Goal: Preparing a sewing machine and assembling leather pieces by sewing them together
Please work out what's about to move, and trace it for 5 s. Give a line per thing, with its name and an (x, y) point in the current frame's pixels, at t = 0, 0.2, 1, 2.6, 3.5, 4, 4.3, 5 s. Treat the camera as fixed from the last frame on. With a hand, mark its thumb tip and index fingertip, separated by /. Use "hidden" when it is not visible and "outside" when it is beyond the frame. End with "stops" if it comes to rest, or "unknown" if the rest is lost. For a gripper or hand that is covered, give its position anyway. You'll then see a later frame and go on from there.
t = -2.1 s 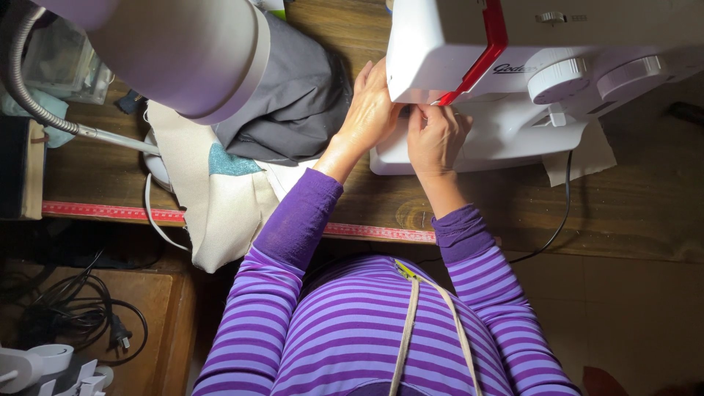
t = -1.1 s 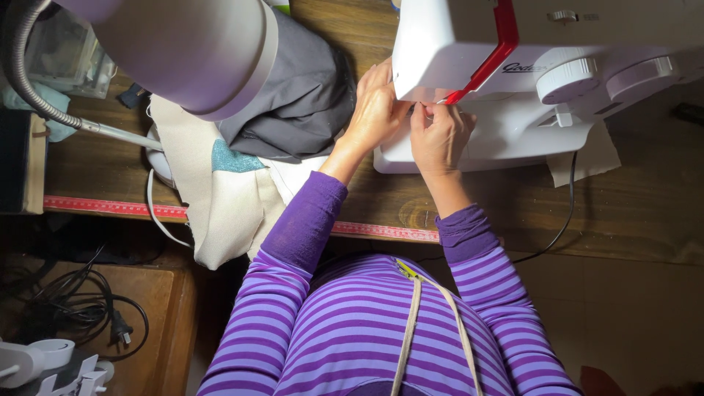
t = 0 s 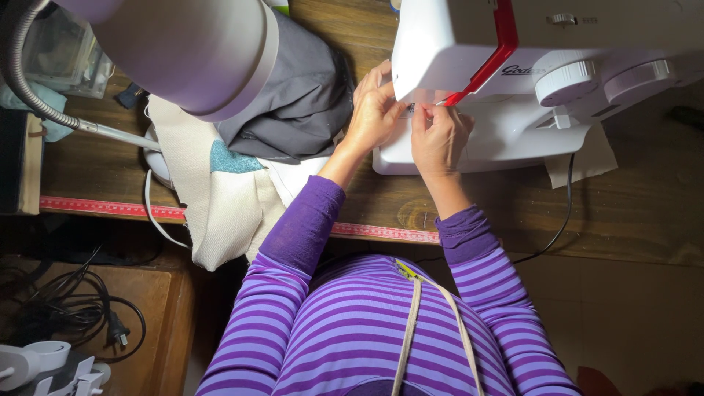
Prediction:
thin pale sewing thread: (420, 106) (421, 106) (412, 109) (430, 131) (430, 131) (430, 131) (422, 132) (405, 134)
left hand: (408, 102)/(414, 84) (409, 101)/(408, 92) (410, 104)/(409, 96) (375, 124)/(379, 120) (391, 115)/(387, 115) (396, 114)/(390, 115) (393, 119)/(388, 121) (408, 136)/(403, 136)
right hand: (422, 108)/(424, 112) (424, 110)/(424, 113) (415, 112)/(417, 110) (660, 76)/(620, 56) unknown

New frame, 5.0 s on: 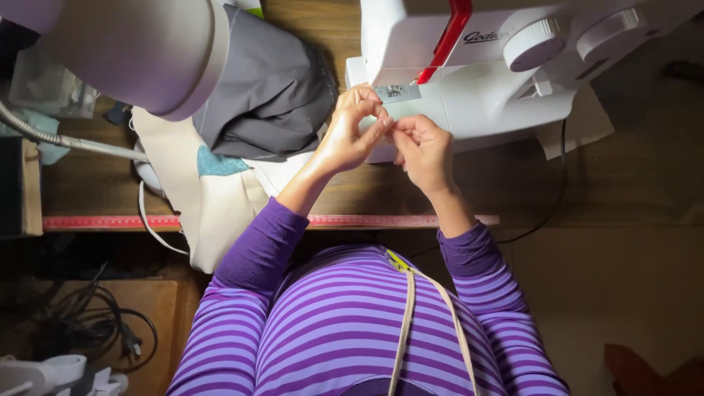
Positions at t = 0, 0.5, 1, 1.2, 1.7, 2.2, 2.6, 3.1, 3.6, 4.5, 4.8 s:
thin pale sewing thread: (388, 123) (386, 118) (400, 94) stops
left hand: (391, 124)/(387, 126) (387, 110)/(381, 114) (361, 88)/(369, 70) (348, 91)/(376, 81) (373, 90)/(393, 80) (375, 90)/(394, 80) (377, 88)/(395, 77) (378, 89)/(395, 78) (378, 89)/(395, 76) (356, 75)/(354, 61) (356, 71)/(356, 58)
right hand: (391, 129)/(389, 128) (390, 121)/(388, 123) (400, 99)/(403, 102) (399, 97)/(400, 100) (398, 100)/(397, 105) (396, 98)/(397, 106) (395, 96)/(396, 102) stops

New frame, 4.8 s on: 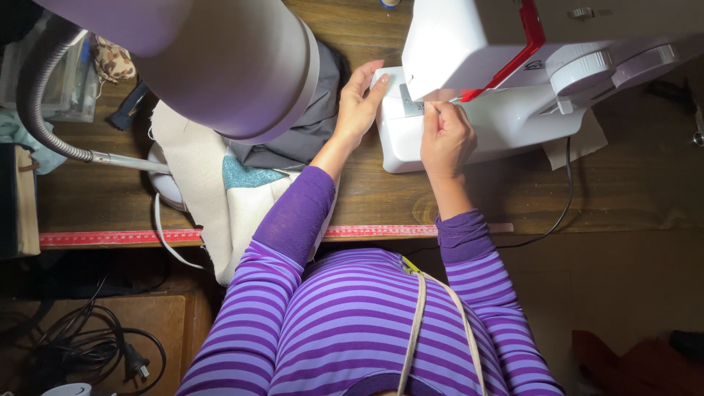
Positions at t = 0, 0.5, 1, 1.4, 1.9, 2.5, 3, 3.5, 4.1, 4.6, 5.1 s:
thin pale sewing thread: (428, 102) (428, 103) (429, 102) (445, 125) (451, 154) (454, 155) (453, 155) (456, 156) (458, 164) (449, 161) (448, 159)
left hand: (385, 78)/(384, 64) (388, 80)/(384, 65) (387, 80)/(383, 65) (440, 141)/(443, 102) (447, 150)/(448, 148) (448, 152)/(449, 156) (449, 160)/(449, 161) (448, 157)/(450, 158) (450, 164)/(452, 165) (450, 170)/(451, 167) (441, 165)/(443, 160)
right hand: (432, 106)/(430, 108) (432, 107)/(430, 108) (434, 109)/(430, 108) (445, 130)/(447, 128) (482, 143)/(486, 136) (524, 183)/(539, 179) (454, 147)/(459, 149) (483, 155)/(479, 150) (495, 141)/(498, 147) (455, 158)/(457, 155) (468, 151)/(458, 155)

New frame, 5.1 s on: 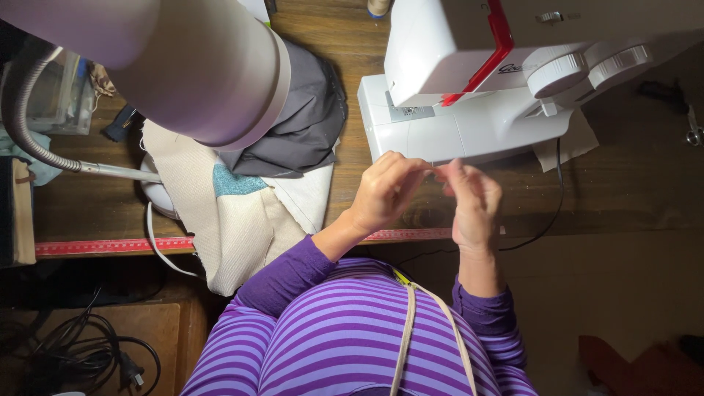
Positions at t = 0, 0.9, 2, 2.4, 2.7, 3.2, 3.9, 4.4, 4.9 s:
thin pale sewing thread: (432, 166) (427, 162) (404, 130) (417, 115) (414, 112) (415, 110) (404, 115) (412, 112) (411, 110)
left hand: (425, 172)/(427, 167) (422, 159)/(422, 155) (402, 126)/(396, 131) (393, 110)/(391, 108) (397, 108)/(403, 97) (401, 106)/(407, 96) (408, 109)/(403, 111) (400, 102)/(394, 101) (390, 91)/(387, 80)
right hand: (452, 157)/(442, 161) (431, 164)/(433, 167) (405, 130)/(407, 133) (419, 120)/(422, 121) (418, 117)/(421, 118) (419, 116)/(422, 117) (408, 118)/(413, 115) (415, 114)/(419, 116) (416, 112)/(418, 121)

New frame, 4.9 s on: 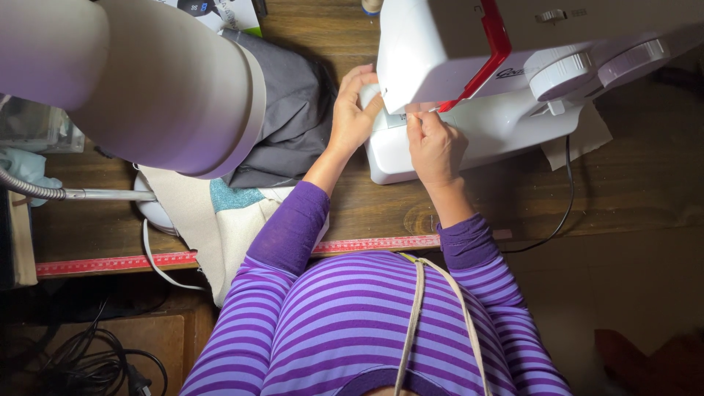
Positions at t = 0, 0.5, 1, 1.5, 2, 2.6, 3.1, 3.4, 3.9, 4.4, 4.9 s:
yellow-green thread snips: (409, 256) (409, 256) (409, 256) (409, 256) (409, 256) (409, 256) (409, 256) (409, 256) (409, 256) (432, 243) (457, 227)
thin pale sewing thread: (409, 112) (411, 112) (411, 111) (412, 111) (413, 112) (413, 111) (418, 114) (439, 155) (443, 163) (447, 178) (453, 178)
left hand: (386, 93)/(383, 82) (363, 82)/(371, 77) (367, 82)/(372, 74) (367, 83)/(373, 77) (367, 83)/(372, 75) (394, 95)/(401, 85) (378, 98)/(378, 94) (443, 173)/(450, 127) (440, 169)/(438, 165) (445, 183)/(444, 177) (448, 186)/(448, 183)
right hand: (415, 114)/(417, 123) (415, 113)/(418, 123) (415, 113)/(418, 121) (416, 113)/(419, 123) (419, 113)/(427, 131) (417, 113)/(423, 128) (421, 119)/(423, 121) (439, 146)/(443, 140) (482, 163)/(479, 164) (397, 252)/(399, 263) (412, 248)/(409, 260)

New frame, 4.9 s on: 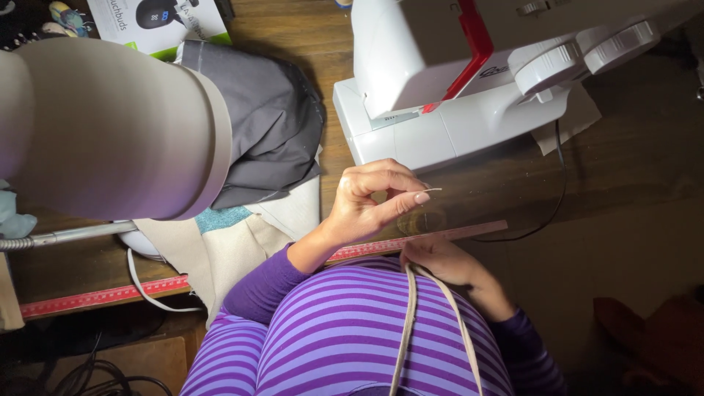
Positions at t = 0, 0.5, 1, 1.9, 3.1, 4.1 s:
yellow-green thread snips: (444, 235) (471, 218) (434, 214) (434, 210) (431, 207) hidden
thin pale sewing thread: (432, 190) (419, 180) (422, 191) (421, 187) (422, 189) (431, 196)
left hand: (428, 198)/(427, 195) (415, 189)/(414, 188) (417, 202)/(414, 202) (421, 198)/(417, 203) (424, 207)/(422, 208) (427, 204)/(427, 202)
right hand: (402, 253)/(400, 265) (457, 241)/(480, 178) (448, 213)/(422, 226) (443, 205)/(421, 228) (437, 202)/(425, 232) (446, 250)/(441, 282)

